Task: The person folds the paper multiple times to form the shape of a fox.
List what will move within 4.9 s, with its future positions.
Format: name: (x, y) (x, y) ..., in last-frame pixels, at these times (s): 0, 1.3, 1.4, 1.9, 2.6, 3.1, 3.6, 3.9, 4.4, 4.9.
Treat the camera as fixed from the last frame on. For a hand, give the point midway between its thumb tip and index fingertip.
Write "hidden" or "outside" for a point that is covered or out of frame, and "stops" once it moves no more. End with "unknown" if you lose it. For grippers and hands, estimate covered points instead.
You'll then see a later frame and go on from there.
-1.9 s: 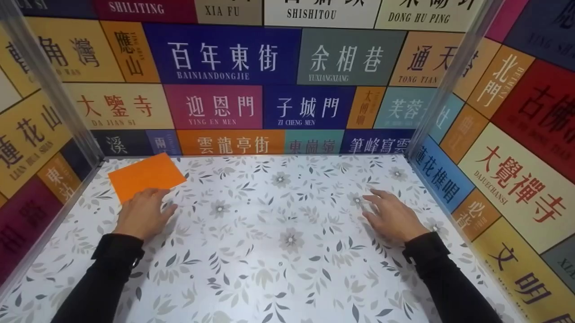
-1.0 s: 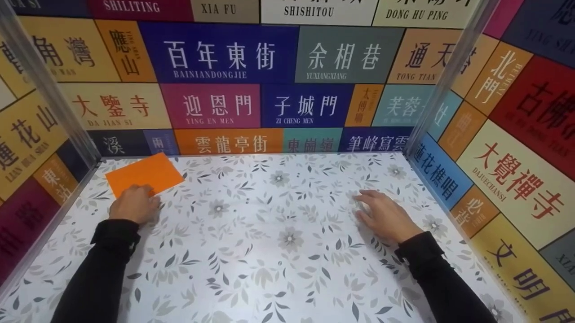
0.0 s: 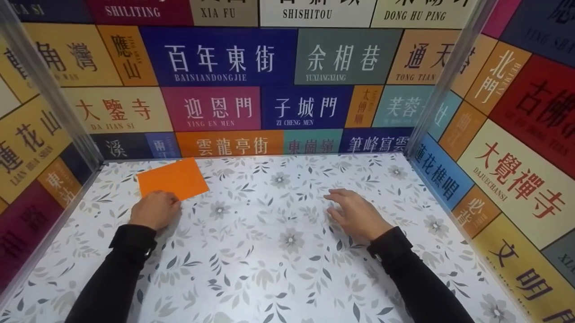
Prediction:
orange origami paper: (172, 182) (217, 190) (220, 190) (237, 194) (256, 203) (270, 214) (277, 220) (278, 220) (280, 227) (276, 235)
left hand: (184, 198) (223, 208) (225, 209) (241, 213) (257, 223) (266, 234) (267, 242) (272, 236) (272, 229) (269, 227)
right hand: (332, 199) (299, 199) (299, 199) (298, 202) (296, 207) (295, 211) (295, 220) (295, 221) (296, 228) (292, 236)

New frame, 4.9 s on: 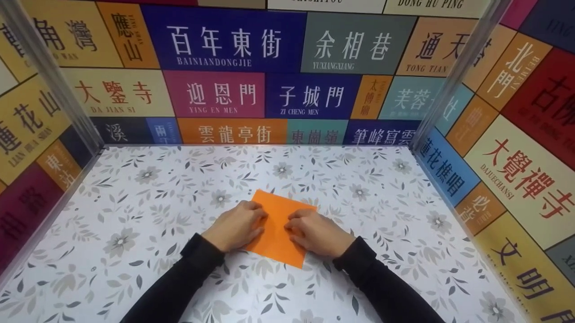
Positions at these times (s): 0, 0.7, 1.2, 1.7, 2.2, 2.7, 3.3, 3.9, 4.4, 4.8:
orange origami paper: (278, 226) (268, 235) (269, 233) (268, 230) (269, 226) (273, 222) stops
left hand: (271, 218) (266, 214) (267, 212) (268, 209) (267, 205) (271, 201) (273, 199) (269, 198) (266, 189) (265, 185)
right hand: (293, 227) (288, 237) (297, 240) (298, 247) (296, 247) (299, 245) (302, 241) stops

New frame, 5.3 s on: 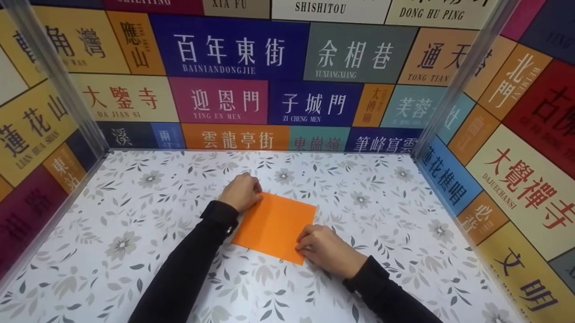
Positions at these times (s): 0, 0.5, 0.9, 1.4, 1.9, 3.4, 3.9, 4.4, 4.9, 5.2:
orange origami paper: (275, 226) (274, 225) (275, 226) (274, 226) (275, 225) (279, 227) (283, 231) stops
left hand: (266, 190) (265, 190) (266, 191) (268, 188) (269, 186) (281, 199) (286, 217) (291, 231) (292, 243) (292, 248)

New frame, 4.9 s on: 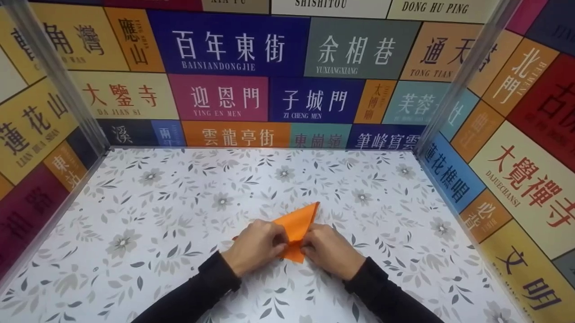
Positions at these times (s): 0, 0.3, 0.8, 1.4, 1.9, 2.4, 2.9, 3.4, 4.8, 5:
left hand: (292, 241) (293, 246) (296, 248) (294, 248) (298, 249) (298, 251) (300, 253) (301, 253) (295, 248) (295, 247)

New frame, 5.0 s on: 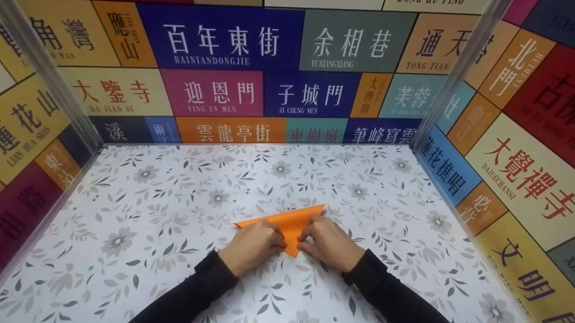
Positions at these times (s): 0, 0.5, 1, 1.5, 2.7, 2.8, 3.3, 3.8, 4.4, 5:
right hand: (303, 239) (305, 235) (307, 210) (292, 206) (289, 207) (289, 206) (291, 205) (295, 204) (302, 202) (315, 200)

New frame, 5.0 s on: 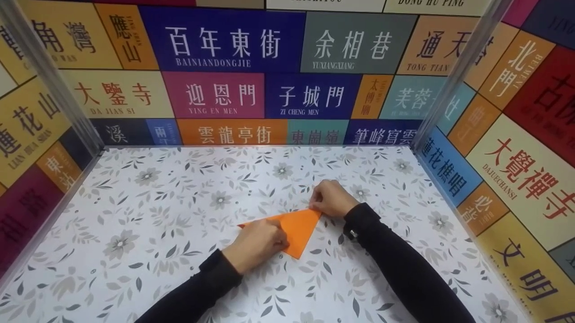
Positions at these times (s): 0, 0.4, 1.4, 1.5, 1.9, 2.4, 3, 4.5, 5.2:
right hand: (317, 201) (325, 199) (333, 198) (333, 198) (330, 198) (325, 198) (320, 204) (305, 234) (303, 236)

